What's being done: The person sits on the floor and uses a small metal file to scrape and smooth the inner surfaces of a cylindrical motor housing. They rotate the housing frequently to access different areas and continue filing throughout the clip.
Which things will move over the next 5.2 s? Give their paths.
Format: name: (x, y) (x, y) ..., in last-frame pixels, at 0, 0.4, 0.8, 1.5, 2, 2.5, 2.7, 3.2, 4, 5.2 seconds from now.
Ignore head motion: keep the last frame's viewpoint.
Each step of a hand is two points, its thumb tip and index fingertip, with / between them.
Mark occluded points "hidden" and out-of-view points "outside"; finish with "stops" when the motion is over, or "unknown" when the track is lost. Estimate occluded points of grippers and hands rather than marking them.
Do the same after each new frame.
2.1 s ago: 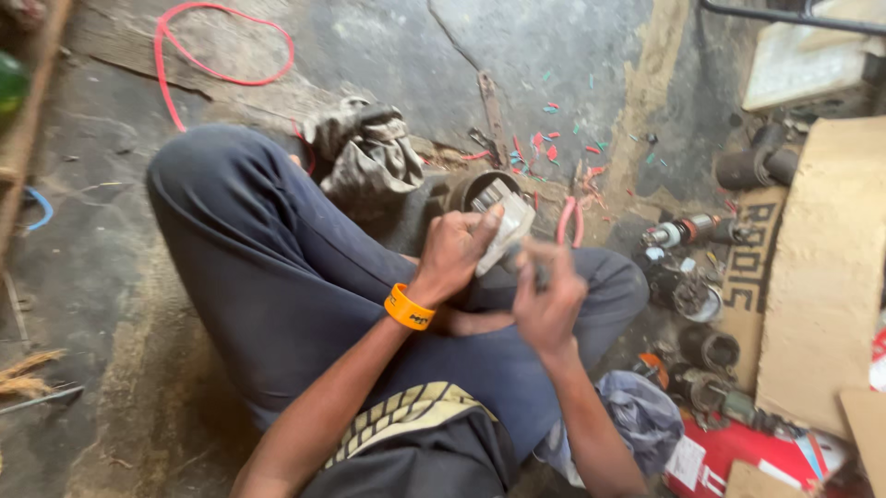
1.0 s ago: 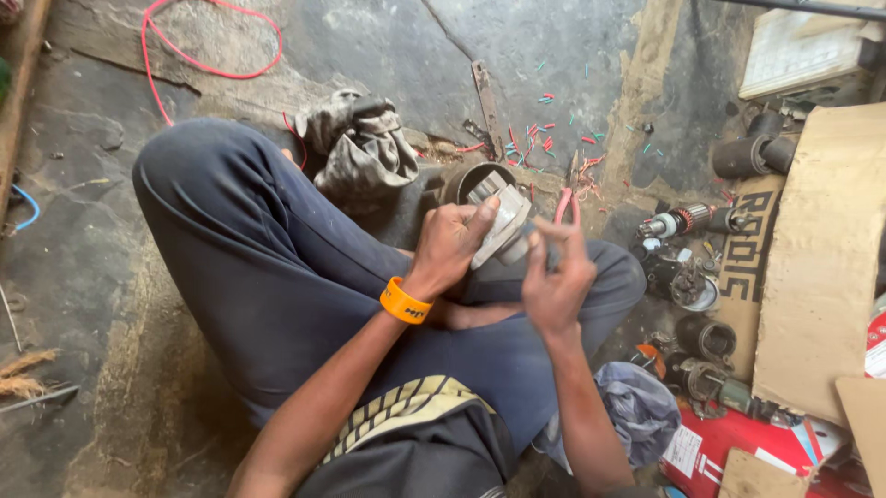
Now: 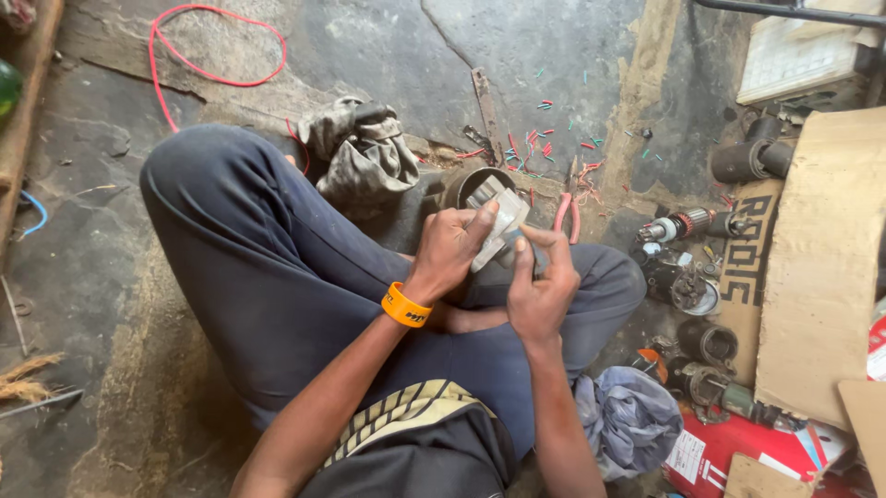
silver cast metal motor housing: (496, 219) (494, 221) (498, 224) (497, 224) (499, 230) (496, 226) (497, 229) (498, 224) (495, 218) (477, 197)
small flat grey file: (521, 242) (531, 237) (542, 231) (536, 230) (541, 232) (534, 236) (540, 231) (536, 236) (573, 228) (538, 233)
left hand: (492, 206)/(480, 240) (490, 204)/(479, 242) (496, 209)/(476, 244) (491, 209)/(471, 246) (495, 224)/(478, 246) (493, 224)/(472, 249) (495, 223)/(472, 245) (492, 214)/(472, 244) (489, 211)/(469, 238) (455, 191)/(436, 217)
right hand: (520, 240)/(521, 231) (530, 228)/(536, 221) (536, 229)/(537, 219) (535, 232)/(532, 227) (543, 228)/(541, 218) (543, 227)/(538, 222) (542, 227)/(541, 218) (540, 230)/(539, 227) (574, 214)/(570, 207) (538, 229)/(535, 223)

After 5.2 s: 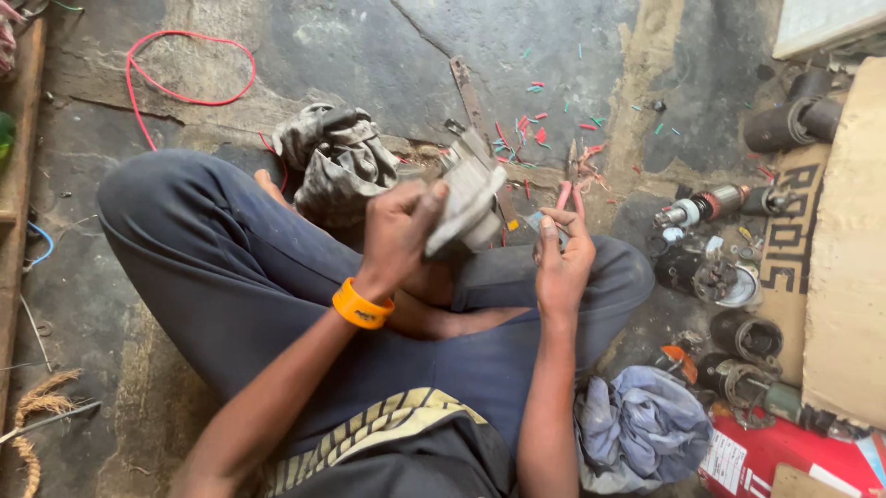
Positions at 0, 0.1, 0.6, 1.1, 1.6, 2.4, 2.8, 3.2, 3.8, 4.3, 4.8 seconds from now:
silver cast metal motor housing: (467, 194) (474, 201) (489, 221) (492, 215) (494, 213) (487, 211) (498, 208) (487, 190) (477, 198) stops
small flat grey file: (544, 225) (545, 226) (565, 217) (561, 233) (557, 252) (536, 212) (557, 215) (536, 189) (519, 200) (523, 219) (518, 231)
left hand: (441, 190)/(427, 217) (449, 198)/(433, 230) (474, 224)/(462, 241) (485, 225)/(471, 234) (494, 234)/(478, 235) (511, 244)/(472, 191) (511, 262)/(476, 233) (491, 246)/(461, 211) (486, 248)/(462, 169) stops
right hand: (544, 220)/(540, 214) (543, 222)/(540, 216) (566, 223)/(565, 205) (515, 276)/(513, 266) (559, 262)/(552, 247) (535, 220)/(544, 207) (559, 209)/(556, 202) (537, 183)/(533, 171) (519, 201)/(521, 192) (521, 216)/(524, 207) (517, 227)/(519, 221)

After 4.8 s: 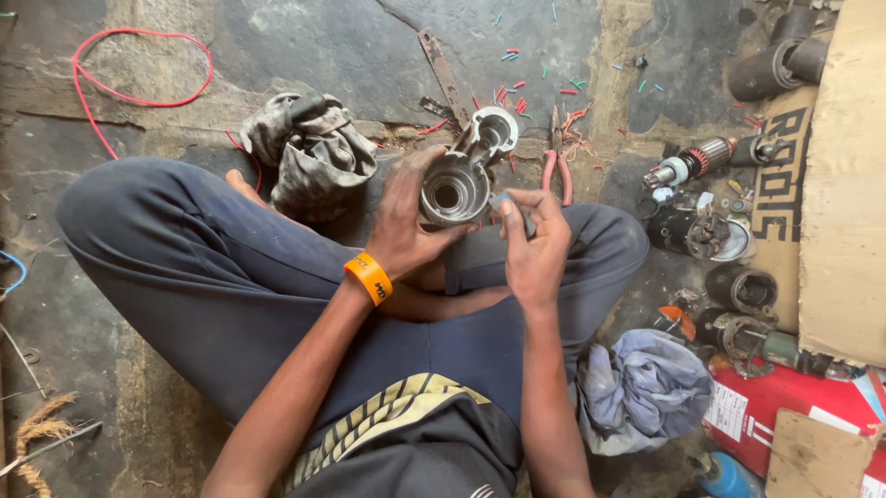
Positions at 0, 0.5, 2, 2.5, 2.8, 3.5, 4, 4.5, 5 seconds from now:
small flat grey file: (507, 206) (508, 204) (500, 208) (497, 211) (494, 212) (521, 186) (520, 199) (514, 202) (518, 189)
left hand: (472, 226)/(439, 148) (475, 226)/(441, 147) (478, 218)/(443, 141) (478, 214)/(443, 139) (477, 211)/(443, 140) (504, 119)/(494, 69) (525, 122)/(515, 126) (521, 121)/(513, 125) (520, 118)/(508, 123)
right hand: (505, 202)/(507, 196) (507, 198)/(510, 195) (501, 203)/(500, 200) (501, 206)/(500, 203) (497, 209)/(496, 205) (526, 185)/(525, 173) (519, 193)/(518, 187) (517, 196)/(516, 193) (519, 183)/(518, 178)

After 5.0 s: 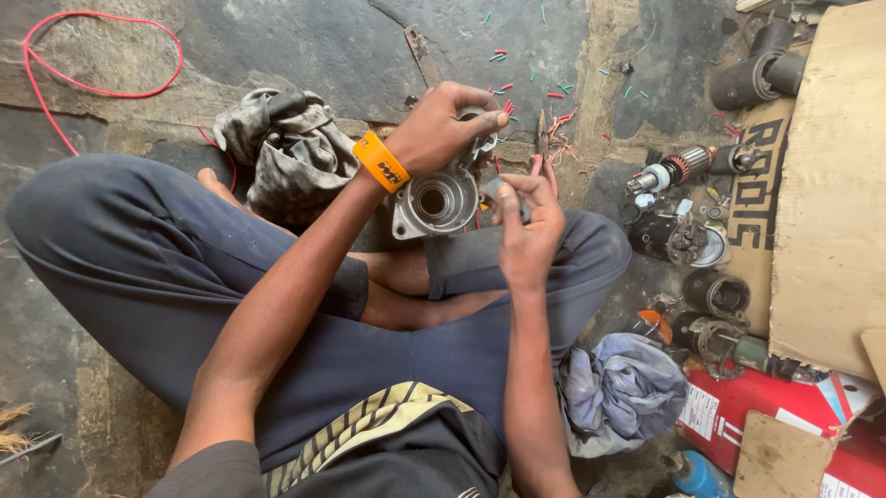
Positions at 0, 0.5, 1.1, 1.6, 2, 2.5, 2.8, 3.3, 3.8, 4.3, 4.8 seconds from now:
silver cast metal motor housing: (443, 188) (444, 186) (446, 183) (445, 177) (445, 175) (447, 178) (449, 174) stops
small flat grey file: (503, 192) (498, 204) (493, 225) (495, 213) stops
left hand: (507, 120)/(494, 124) (504, 118)/(494, 121) (508, 114)/(500, 108) (483, 86)/(477, 96) (476, 80)/(468, 90) (476, 80)/(475, 102) (469, 83)/(465, 101) (456, 77)/(456, 100) (454, 72)/(453, 100) (456, 71)/(457, 98) (460, 74)/(462, 100)
right hand: (504, 186)/(503, 181) (499, 200)/(498, 197) (491, 220)/(491, 218) (499, 204)/(496, 198) (501, 202)/(496, 198) (500, 207)/(494, 204) (502, 205)/(496, 201) (497, 201)/(490, 201) (496, 198)/(491, 197) (499, 200)/(496, 200) (499, 200)/(499, 199)

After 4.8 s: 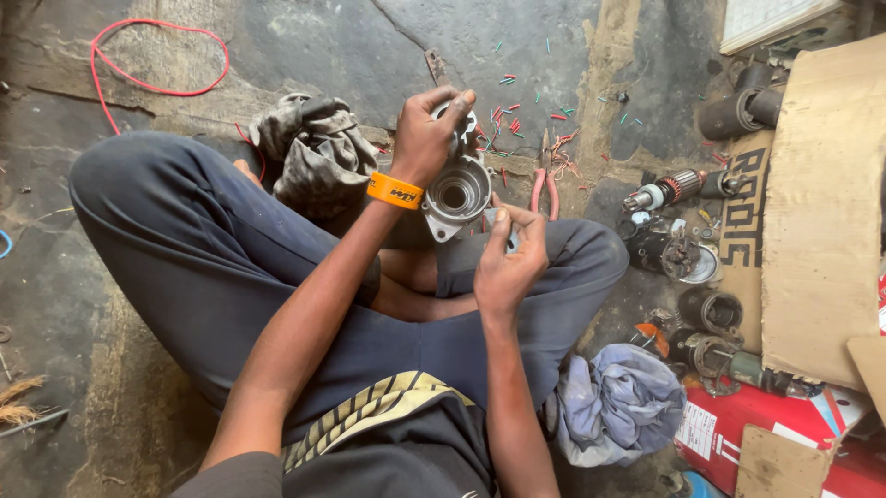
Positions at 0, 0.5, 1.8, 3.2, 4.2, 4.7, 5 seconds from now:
small flat grey file: (498, 219) (506, 211) (503, 225) (506, 217) (512, 205) (494, 217) (503, 211)
left hand: (473, 94)/(473, 117) (474, 93)/(471, 118) (473, 91)/(473, 113) (458, 100)/(457, 117) (439, 99)/(437, 107) stops

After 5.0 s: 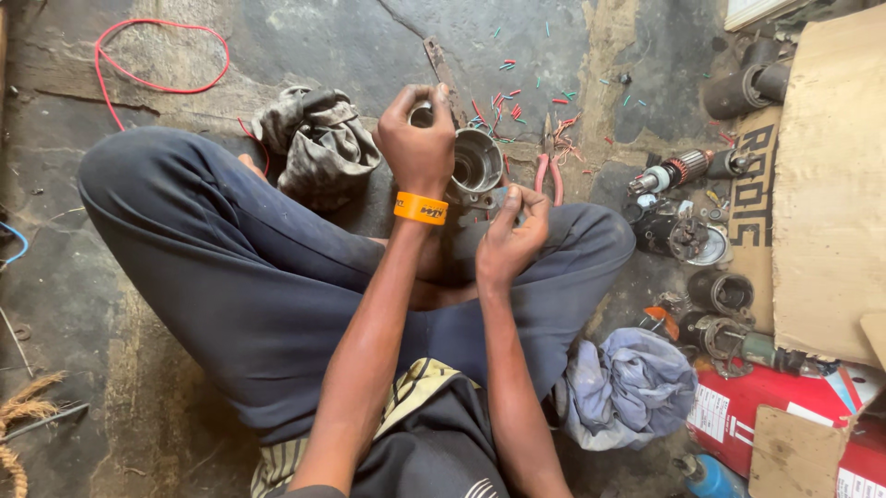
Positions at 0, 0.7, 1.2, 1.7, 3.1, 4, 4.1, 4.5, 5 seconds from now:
silver cast metal motor housing: (464, 154) (448, 165) (445, 154) (445, 162) (471, 155) (476, 156) (477, 155) (476, 153) (463, 170)
small flat grey file: (507, 199) (527, 197) (534, 190) (532, 150) (524, 133) (533, 159) (531, 184) (513, 198) (547, 218)
left hand: (438, 87)/(436, 95) (443, 150)/(422, 129) (403, 91)/(416, 97) (400, 98)/(416, 108) (432, 88)/(443, 92) (435, 95)/(444, 99) (437, 95)/(446, 99) (435, 95)/(443, 98) (436, 140)/(430, 137)
right hand: (513, 189)/(510, 195) (532, 197)/(530, 187) (535, 193)/(541, 186) (522, 155)/(541, 134) (525, 127)/(519, 112) (532, 152)/(532, 141) (536, 170)/(538, 158) (512, 195)/(511, 188) (551, 208)/(561, 195)

